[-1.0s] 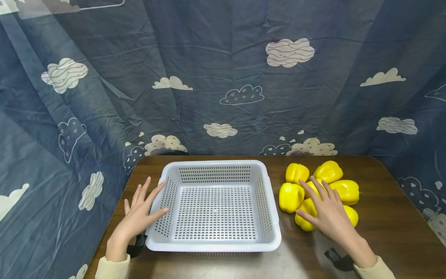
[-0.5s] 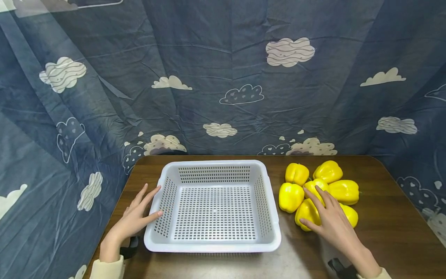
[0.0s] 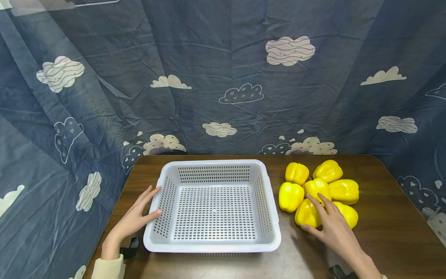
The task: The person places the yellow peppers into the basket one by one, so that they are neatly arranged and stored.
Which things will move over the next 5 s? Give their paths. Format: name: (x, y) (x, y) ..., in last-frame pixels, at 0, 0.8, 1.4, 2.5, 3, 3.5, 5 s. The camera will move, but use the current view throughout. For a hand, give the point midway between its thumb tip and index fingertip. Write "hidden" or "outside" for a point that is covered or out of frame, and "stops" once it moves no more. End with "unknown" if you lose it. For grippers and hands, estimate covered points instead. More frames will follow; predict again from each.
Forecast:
yellow bell pepper: (307, 215) (308, 213) (307, 213) (306, 201) (293, 192) (275, 187) (226, 187)
right hand: (309, 209) (316, 215) (314, 213) (312, 202) (299, 192) (282, 188) (234, 186)

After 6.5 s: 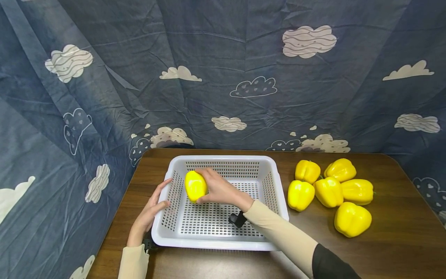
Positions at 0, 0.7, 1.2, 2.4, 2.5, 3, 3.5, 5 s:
right hand: (203, 185) (197, 186) (197, 185) (206, 181) (209, 181) (227, 178) (246, 175) (301, 181)

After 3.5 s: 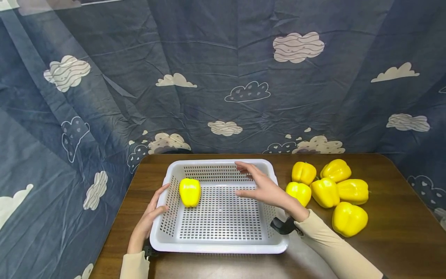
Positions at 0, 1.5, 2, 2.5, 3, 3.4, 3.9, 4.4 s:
right hand: (242, 177) (297, 182) (303, 187) (305, 191) (306, 192) (302, 195) (301, 196) (303, 192)

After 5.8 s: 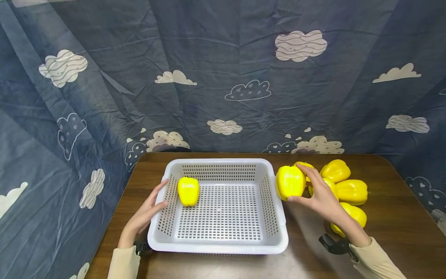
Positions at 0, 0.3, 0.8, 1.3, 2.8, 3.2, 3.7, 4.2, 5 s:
yellow bell pepper: (291, 182) (284, 181) (267, 181) (252, 183) (218, 185) (215, 185) (212, 188) stops
right hand: (297, 181) (290, 179) (273, 178) (259, 180) (225, 181) (221, 182) (218, 185) stops

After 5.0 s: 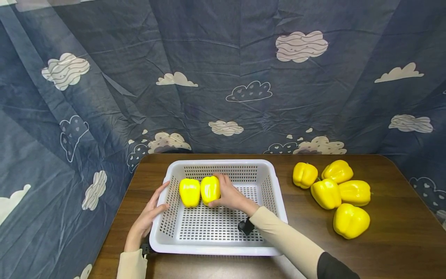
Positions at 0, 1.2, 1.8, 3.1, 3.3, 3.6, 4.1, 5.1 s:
right hand: (218, 188) (233, 177) (250, 176) (295, 173) (300, 173) (305, 174) (310, 174) (313, 174)

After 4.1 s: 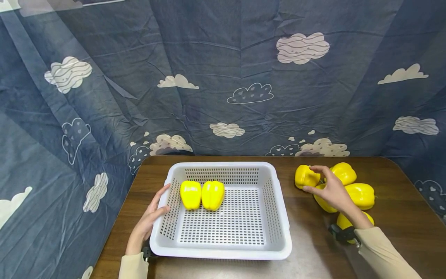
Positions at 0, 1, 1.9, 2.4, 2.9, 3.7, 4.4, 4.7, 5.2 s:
yellow bell pepper: (307, 177) (306, 178) (300, 181) (300, 182) (298, 180) (297, 176) (281, 176) (275, 177) (265, 178)
right hand: (313, 177) (315, 176) (308, 180) (307, 181) (306, 178) (306, 175) (289, 176) (283, 175) (273, 177)

